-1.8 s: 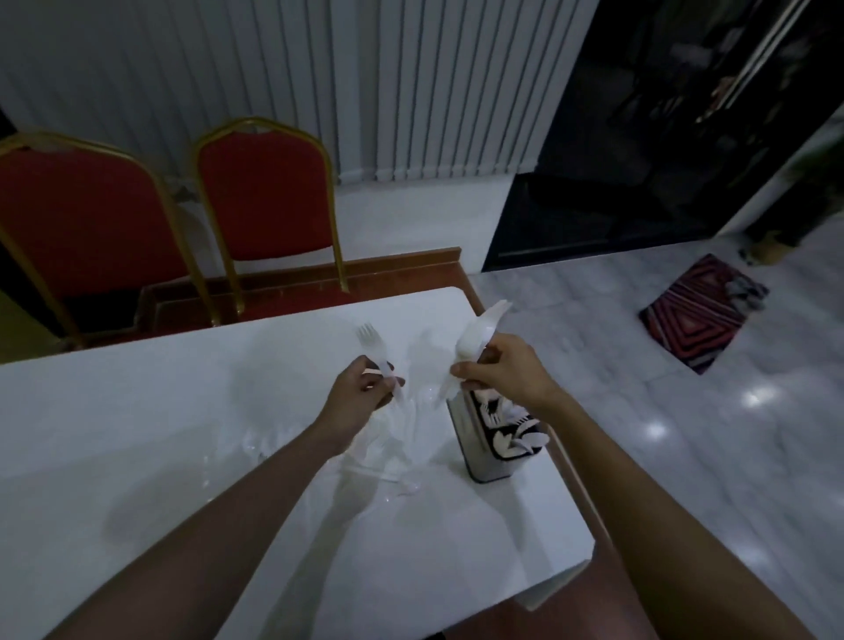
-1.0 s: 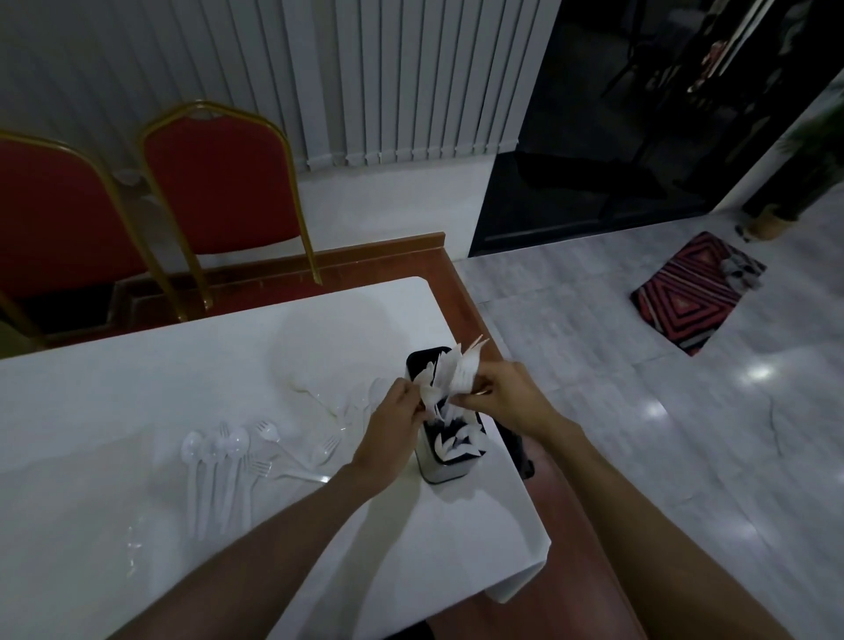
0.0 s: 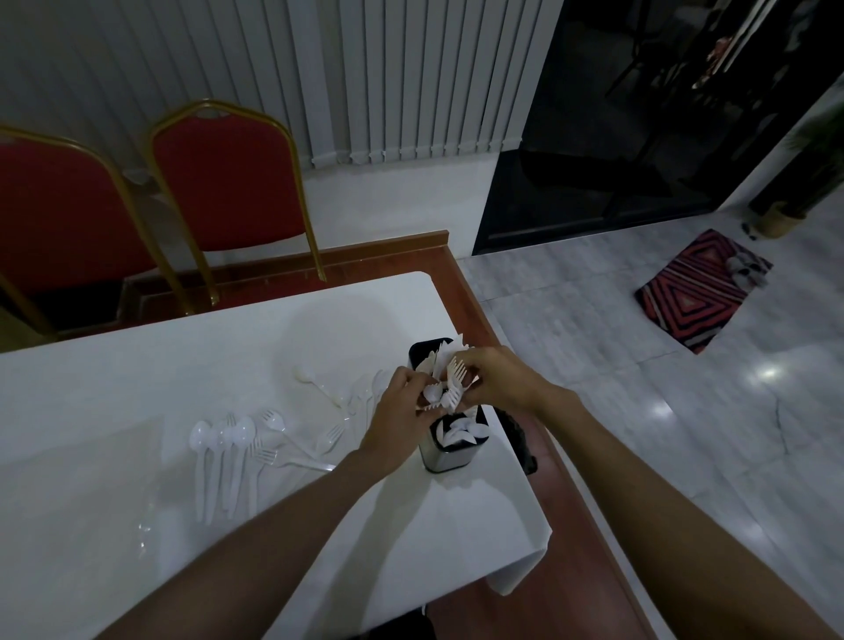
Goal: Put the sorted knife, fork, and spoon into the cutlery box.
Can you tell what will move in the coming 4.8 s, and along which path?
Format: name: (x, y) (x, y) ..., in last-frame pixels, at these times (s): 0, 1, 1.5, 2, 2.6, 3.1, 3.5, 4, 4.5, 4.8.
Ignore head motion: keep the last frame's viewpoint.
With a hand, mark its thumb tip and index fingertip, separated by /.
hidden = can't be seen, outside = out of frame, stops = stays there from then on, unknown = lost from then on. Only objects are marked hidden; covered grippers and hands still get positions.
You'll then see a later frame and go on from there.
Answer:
left hand: (446, 405)/(438, 384) (435, 405)/(432, 381) (425, 398)/(429, 393) (403, 396)/(413, 387) (404, 396)/(416, 389) (410, 396)/(420, 391) (406, 396)/(417, 392) (404, 405)/(418, 397) (336, 414)/(351, 404) (254, 448)/(262, 436)
right hand: (456, 411)/(449, 385) (453, 382)/(456, 374) (461, 374)/(461, 374) (466, 368)/(470, 378) (463, 371)/(469, 379) (463, 365)/(464, 372) (468, 344)/(473, 357) (449, 382)/(451, 381) (380, 383)/(380, 366) (326, 422)/(323, 420)

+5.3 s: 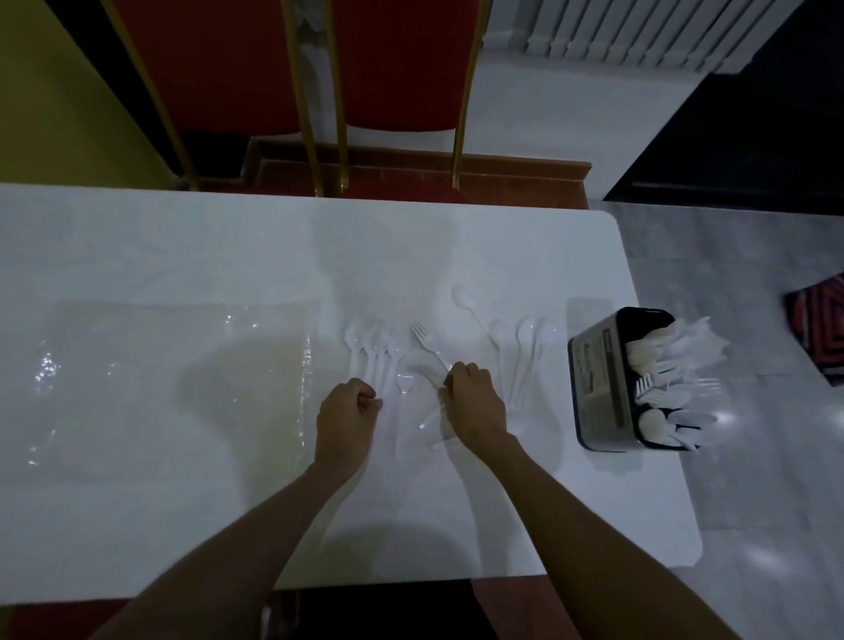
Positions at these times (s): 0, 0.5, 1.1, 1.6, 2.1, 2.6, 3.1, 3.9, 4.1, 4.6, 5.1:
bunch of white plastic forks: (385, 376) (380, 371) (392, 382) (402, 391) (522, 300) (613, 338) (644, 365) (636, 373) (640, 372) (642, 369) (635, 366)
bunch of white plastic forks: (438, 356) (438, 353) (461, 393) (464, 391) (624, 319) (776, 364) (756, 361) (691, 378) (687, 383) (695, 392) (696, 384)
left hand: (375, 403)/(373, 400) (376, 368)/(374, 368) (398, 394)/(392, 395) (406, 394)/(395, 399) (545, 324)/(536, 314) (653, 365)/(640, 360) (672, 382)/(650, 378) (630, 389)/(636, 383) (646, 398)/(654, 378) (659, 382)/(650, 376) (655, 389)/(645, 375)
right hand: (449, 382)/(453, 376) (449, 360)/(454, 358) (460, 392)/(461, 409) (461, 386)/(465, 397) (608, 315)/(615, 315) (760, 359)/(760, 366) (739, 365)/(753, 383) (680, 382)/(700, 387) (672, 392)/(683, 388) (694, 382)/(695, 379) (704, 386)/(696, 375)

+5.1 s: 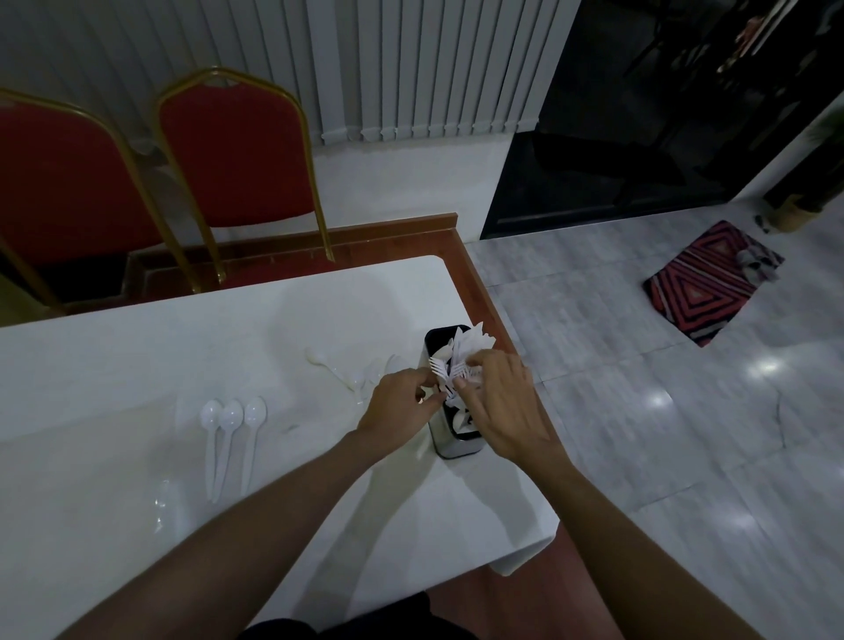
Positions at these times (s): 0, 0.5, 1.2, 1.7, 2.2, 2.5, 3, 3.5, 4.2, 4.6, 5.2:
bunch of white plastic spoons: (229, 438) (229, 438) (228, 438) (246, 433) (243, 434) (251, 424) (332, 381) (435, 395) (464, 422) hidden hidden
bunch of white plastic spoons: (351, 398) (351, 398) (351, 398) (352, 409) (354, 398) (352, 398) (407, 391) (535, 387) (488, 421) hidden hidden
left hand: (443, 389)/(439, 380) (334, 396)/(348, 382) (239, 458)/(200, 458) (255, 450)/(236, 459) (246, 454)/(236, 456) (260, 434)/(259, 429) (354, 399)/(352, 399) (450, 412)/(452, 416) (439, 433)/(450, 410) (335, 403)/(334, 396) (335, 356)/(319, 377)
right hand: (462, 376)/(470, 369) (409, 366)/(395, 355) (335, 454)/(362, 465) (346, 443)/(352, 457) (339, 406)/(360, 401) (348, 411)/(356, 412) (393, 409)/(396, 409) (513, 405)/(519, 407) (496, 427)/(513, 388) (383, 410)/(380, 397) (367, 391)/(412, 377)

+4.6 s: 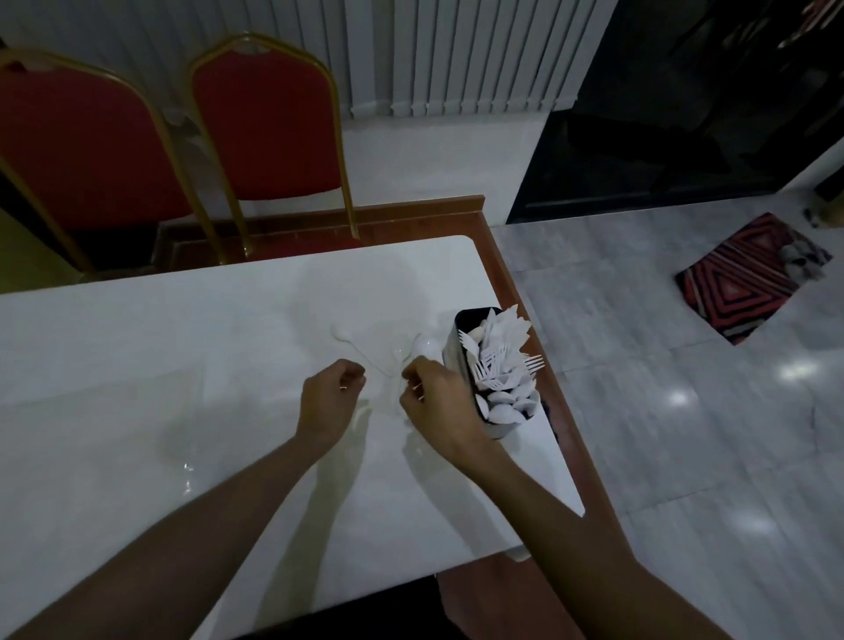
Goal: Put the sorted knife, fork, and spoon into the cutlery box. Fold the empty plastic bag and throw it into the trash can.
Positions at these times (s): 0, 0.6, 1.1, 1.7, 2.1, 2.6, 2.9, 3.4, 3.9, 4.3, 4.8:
metal cutlery box with black rim: (483, 375) (483, 375) (483, 375) (483, 375) (483, 375) (483, 375) (483, 375) (483, 375) (483, 375) (483, 375) (458, 353)
white plastic spoon: (356, 348) (355, 349) (355, 358) (363, 351) (453, 357) (483, 385) (485, 389) hidden hidden hidden hidden
bunch of white plastic spoons: (419, 356) (414, 360) (410, 373) (454, 351) (535, 373) (519, 392) (507, 390) (501, 399) hidden hidden hidden
left hand: (361, 379)/(361, 373) (360, 334)/(344, 354) (347, 366)/(342, 367) (370, 373)/(368, 370) (464, 376)/(458, 371) (477, 394)/(484, 394) (470, 398)/(480, 386) (454, 397)/(473, 388) (462, 359)/(469, 351) (428, 353)/(436, 318) (413, 345)/(423, 306)
right hand: (410, 389)/(407, 376) (392, 369)/(437, 359) (397, 384)/(408, 390) (424, 370)/(432, 369) (506, 392)/(512, 386) (504, 411)/(511, 403) (502, 407)/(506, 389) (508, 399)/(505, 385) (526, 397)/(531, 374) (491, 436)/(516, 404) (464, 399)/(509, 365)

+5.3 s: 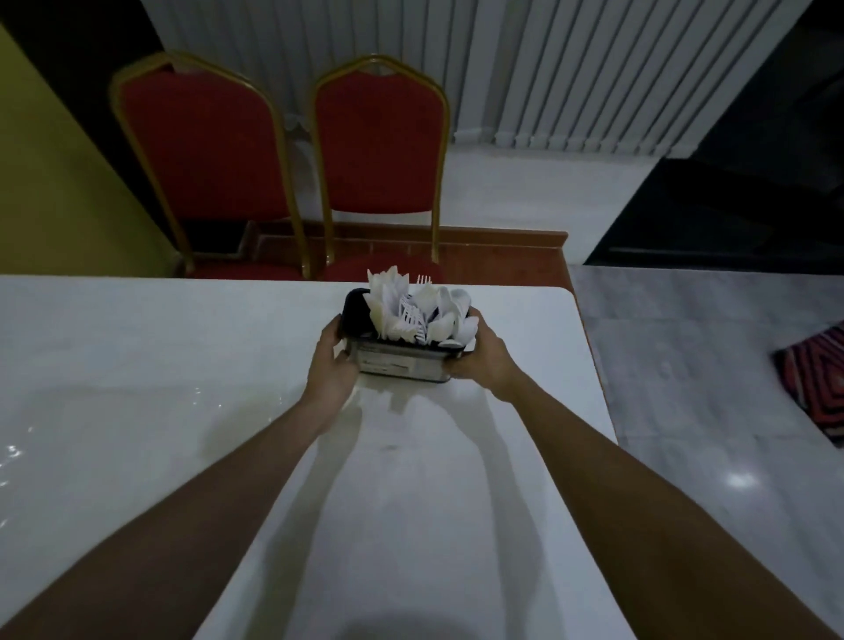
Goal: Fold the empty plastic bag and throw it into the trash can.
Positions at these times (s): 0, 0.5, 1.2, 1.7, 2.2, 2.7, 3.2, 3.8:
metal cutlery box with black rim: (402, 343) (386, 336) stops
clear plastic bag: hidden hidden (154, 479) (288, 478) (281, 483) (287, 484) (436, 460) (714, 458)
left hand: (358, 358)/(346, 317) (346, 360)/(331, 319) (168, 513)/(178, 521) (206, 515)/(211, 474) (191, 501)/(191, 491) (218, 503)/(201, 500) (391, 476)/(390, 461) (693, 462)/(691, 466)
right hand: (447, 371)/(453, 317) (427, 353)/(441, 310) (235, 472)/(271, 461) (360, 477)/(363, 480) (252, 485)/(264, 494) (288, 470)/(323, 448) (454, 482)/(467, 484) (781, 494)/(774, 528)

